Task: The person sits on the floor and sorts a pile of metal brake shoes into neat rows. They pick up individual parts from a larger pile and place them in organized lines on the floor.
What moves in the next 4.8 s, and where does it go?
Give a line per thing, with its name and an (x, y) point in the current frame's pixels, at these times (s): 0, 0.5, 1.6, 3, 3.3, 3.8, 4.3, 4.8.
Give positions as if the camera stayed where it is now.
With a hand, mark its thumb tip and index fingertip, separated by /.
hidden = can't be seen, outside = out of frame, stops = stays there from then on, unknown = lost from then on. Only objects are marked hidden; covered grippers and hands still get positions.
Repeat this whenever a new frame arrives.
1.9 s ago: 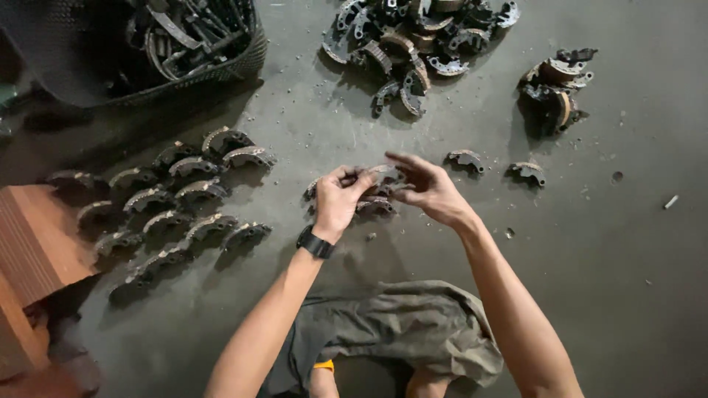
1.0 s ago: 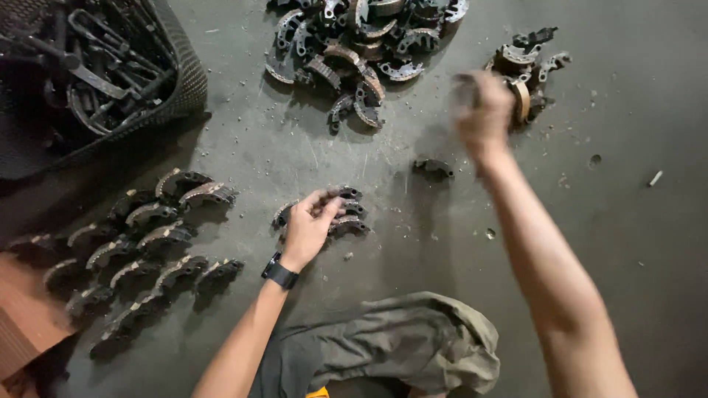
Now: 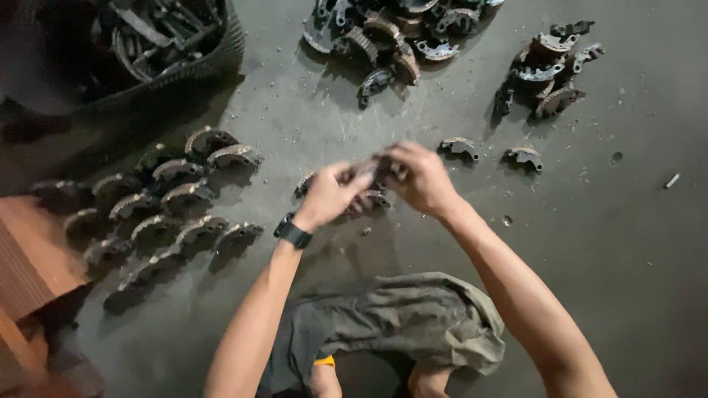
curved metal brake shoe: (374, 168) (317, 154) (307, 152) hidden hidden hidden hidden hidden
dark metal brake shoe: (374, 86) (374, 86) (572, 46) hidden hidden hidden hidden hidden
brown-lined brake shoe: (407, 66) (407, 66) (407, 66) (407, 66) (406, 64) (562, 53) stops
curved metal brake shoe: (458, 20) (458, 20) (458, 20) (458, 20) (458, 20) (458, 20) (450, 25) (463, 114)
left hand: (363, 176)/(367, 172) (292, 161)/(296, 155) (330, 161)/(334, 159) (327, 195)/(303, 150) (327, 186)/(308, 146) (345, 163)/(333, 128) (335, 122)/(322, 80) (334, 129)/(323, 82)
right hand: (387, 177)/(378, 156) (326, 152)/(323, 144) (544, 55)/(555, 48) (371, 124)/(370, 107) (400, 73)/(420, 59) (558, 55)/(592, 48) (476, 39)/(477, 16) (458, 128)/(458, 101)

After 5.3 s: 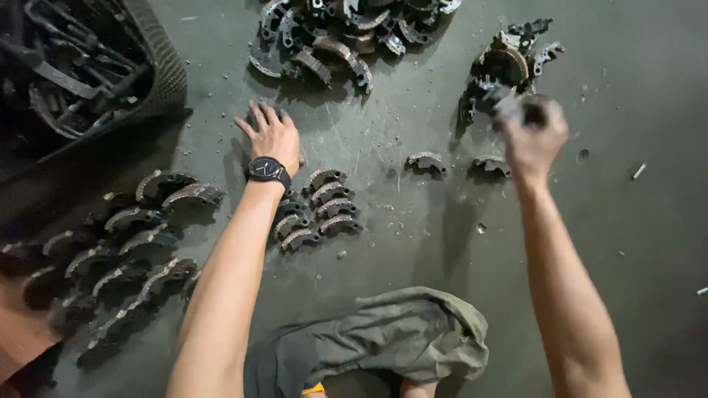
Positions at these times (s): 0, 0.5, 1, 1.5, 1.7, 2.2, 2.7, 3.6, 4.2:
curved metal brake shoe: (426, 163) (426, 166) (502, 150) (489, 167) stops
curved metal brake shoe: (360, 73) (360, 73) (360, 73) (360, 73) (371, 82) (422, 116) (488, 150) stops
left hand: (298, 157)/(280, 109) (298, 156)/(280, 110) (301, 156)/(282, 111) (298, 157)/(280, 113) (292, 153)/(279, 112) (288, 141)/(279, 113) (299, 158)/(280, 110) (302, 152)/(282, 110) (286, 137)/(277, 112)
right hand: (504, 113)/(522, 106) (433, 179)/(431, 154) (512, 166)/(508, 135) (456, 117)/(460, 87) (376, 85)/(396, 69) (435, 129)/(431, 134) (453, 120)/(457, 120) (500, 130)/(497, 116) (354, 74)/(355, 67)

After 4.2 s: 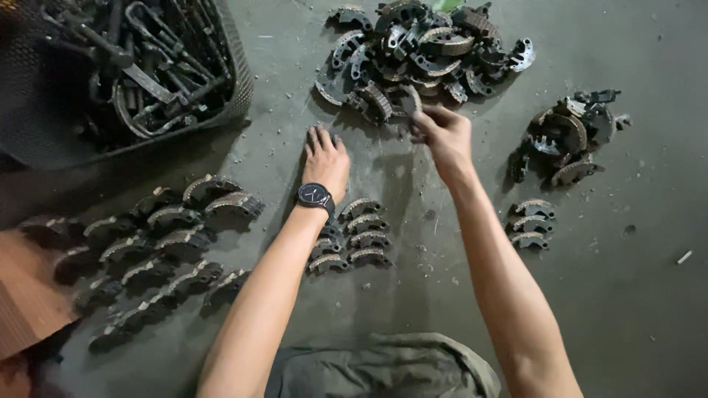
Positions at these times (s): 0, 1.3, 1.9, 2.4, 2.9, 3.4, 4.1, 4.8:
curved metal brake shoe: (412, 102) (409, 245) stops
silver brake shoe: (375, 102) (375, 102) (368, 131) (413, 165) (606, 121) (594, 111) stops
curved metal brake shoe: hidden (397, 117) (435, 150) (444, 148) (444, 148) (456, 154) (533, 81) (533, 81)
curved metal brake shoe: hidden hidden (375, 92) (375, 92) (375, 92) (375, 92) (375, 92) (394, 102)
curved metal brake shoe: hidden hidden (455, 80) (455, 80) (455, 80) (455, 80) (455, 80) (433, 128)
left hand: (335, 159)/(331, 133) (362, 113)/(352, 84) (359, 128)/(360, 134) (411, 181)/(417, 152) (420, 160)/(423, 131) (449, 161)/(450, 141) (365, 105)/(372, 77) (387, 85)/(393, 80)
right hand: (415, 113)/(417, 105) (413, 140)/(411, 113) (444, 145)/(443, 144) (435, 177)/(426, 160) (591, 132)/(611, 123) (470, 168)/(473, 141) (453, 94)/(462, 79) (457, 148)/(437, 113)

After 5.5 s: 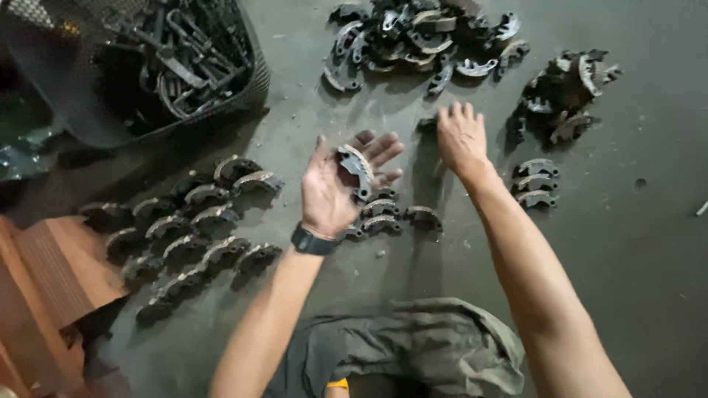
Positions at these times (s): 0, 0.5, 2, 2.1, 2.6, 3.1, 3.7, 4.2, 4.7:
curved metal brake shoe: (355, 171) (369, 189) (414, 184) stops
curved metal brake shoe: (430, 126) (502, 124) (511, 32) stops
dark metal brake shoe: (440, 77) (440, 77) (439, 66) (437, 63) (436, 100) (446, 164) (529, 212) (527, 202) (525, 191)
curved metal brake shoe: hidden hidden hidden hidden (430, 21) (437, 3) (436, 21) (480, 123) (449, 149)
left hand: (328, 134)/(370, 133) (353, 163)/(379, 169) (359, 138)/(360, 133) (362, 125)/(358, 118) (401, 42)/(412, 27) (413, 32)/(415, 26) (419, 39)/(412, 29) (453, 136)/(461, 143) (427, 158)/(431, 143)
right hand: (449, 132)/(444, 109) (503, 137)/(518, 145) (450, 91)/(436, 71) (443, 76)/(431, 59) (449, 93)/(445, 85) (452, 165)/(458, 148) (545, 218)/(550, 199) (502, 161)/(501, 149) (443, 158)/(451, 138)

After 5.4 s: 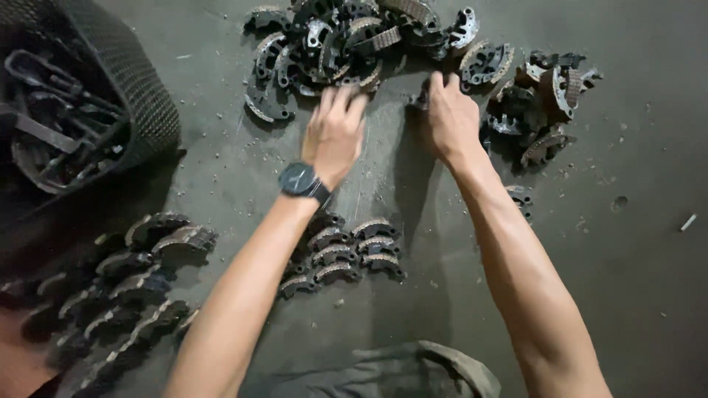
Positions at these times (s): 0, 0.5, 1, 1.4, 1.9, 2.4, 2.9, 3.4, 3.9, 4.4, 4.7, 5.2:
curved metal brake shoe: (421, 98) (420, 163) (377, 216) (369, 206) stops
curved metal brake shoe: hidden hidden hidden (385, 78) (365, 123) (365, 160) (364, 186) (361, 229) (254, 227) (258, 200) (251, 221) (251, 221)
silver brake shoe: (462, 29) (462, 29) (462, 29) (462, 29) (454, 22) (513, 107) (625, 112) (583, 158) hidden hidden hidden hidden
gray metal brake shoe: (265, 111) (265, 111) (265, 111) (265, 111) (265, 111) (265, 111) (265, 111) (265, 111) (265, 111) (265, 111) (286, 91) (296, 161)
left hand: (356, 118)/(360, 100) (367, 77)/(365, 73) (367, 86)/(366, 80) (366, 88)/(363, 77) (337, 138)/(349, 138) (334, 168)/(345, 165) (335, 192)/(346, 184) (344, 256)/(355, 234) (182, 256)/(166, 237) (243, 213)/(240, 201) (281, 109)/(283, 83) (272, 145)/(284, 156)
right hand: (435, 106)/(432, 80) (421, 171)/(418, 153) (393, 211)/(387, 192) (504, 107)/(507, 93) (470, 26)/(467, 5) (537, 100)/(515, 92) (602, 109)/(628, 99) (388, 219)/(366, 220) (278, 217)/(279, 202) (282, 190)/(264, 177) (322, 145)/(315, 137) (339, 162)/(332, 147)

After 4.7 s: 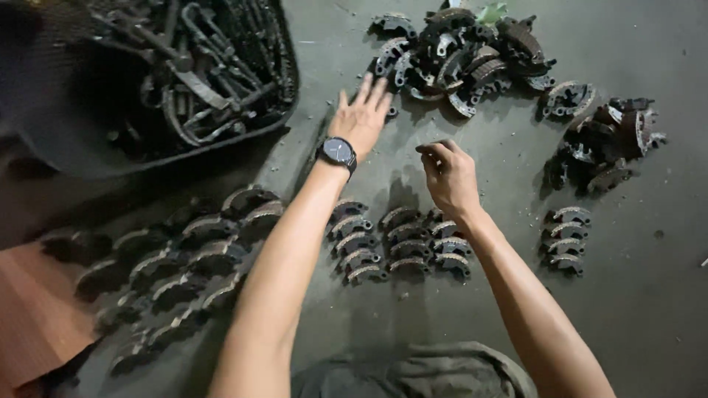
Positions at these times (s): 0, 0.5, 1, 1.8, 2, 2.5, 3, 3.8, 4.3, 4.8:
gray metal brake shoe: (382, 102) (393, 166) (434, 240) (593, 281) stops
curved metal brake shoe: (461, 104) (461, 104) (461, 104) (461, 104) (461, 104) (461, 104) (461, 104) (566, 135) (560, 141) (560, 141)
gray metal brake shoe: hidden (423, 103) (423, 103) (423, 103) (423, 103) (423, 103) (427, 110) (455, 160) (480, 171) (627, 118)
left hand: (376, 117)/(384, 95) (380, 148)/(389, 160) (431, 223)/(424, 237) (460, 251)/(443, 236) (425, 227)/(415, 218) (391, 138)/(391, 117) (412, 130)/(405, 108) (428, 147)/(432, 158) (472, 197)/(469, 167) (425, 160)/(424, 131)
right hand: (423, 156)/(418, 147) (450, 172)/(443, 159) (462, 259)/(470, 235) (622, 266)/(630, 252) (608, 247)/(614, 235) (459, 142)/(469, 126) (461, 163)/(468, 148) (565, 157)/(583, 155) (497, 167)/(473, 169) (612, 113)/(620, 112)

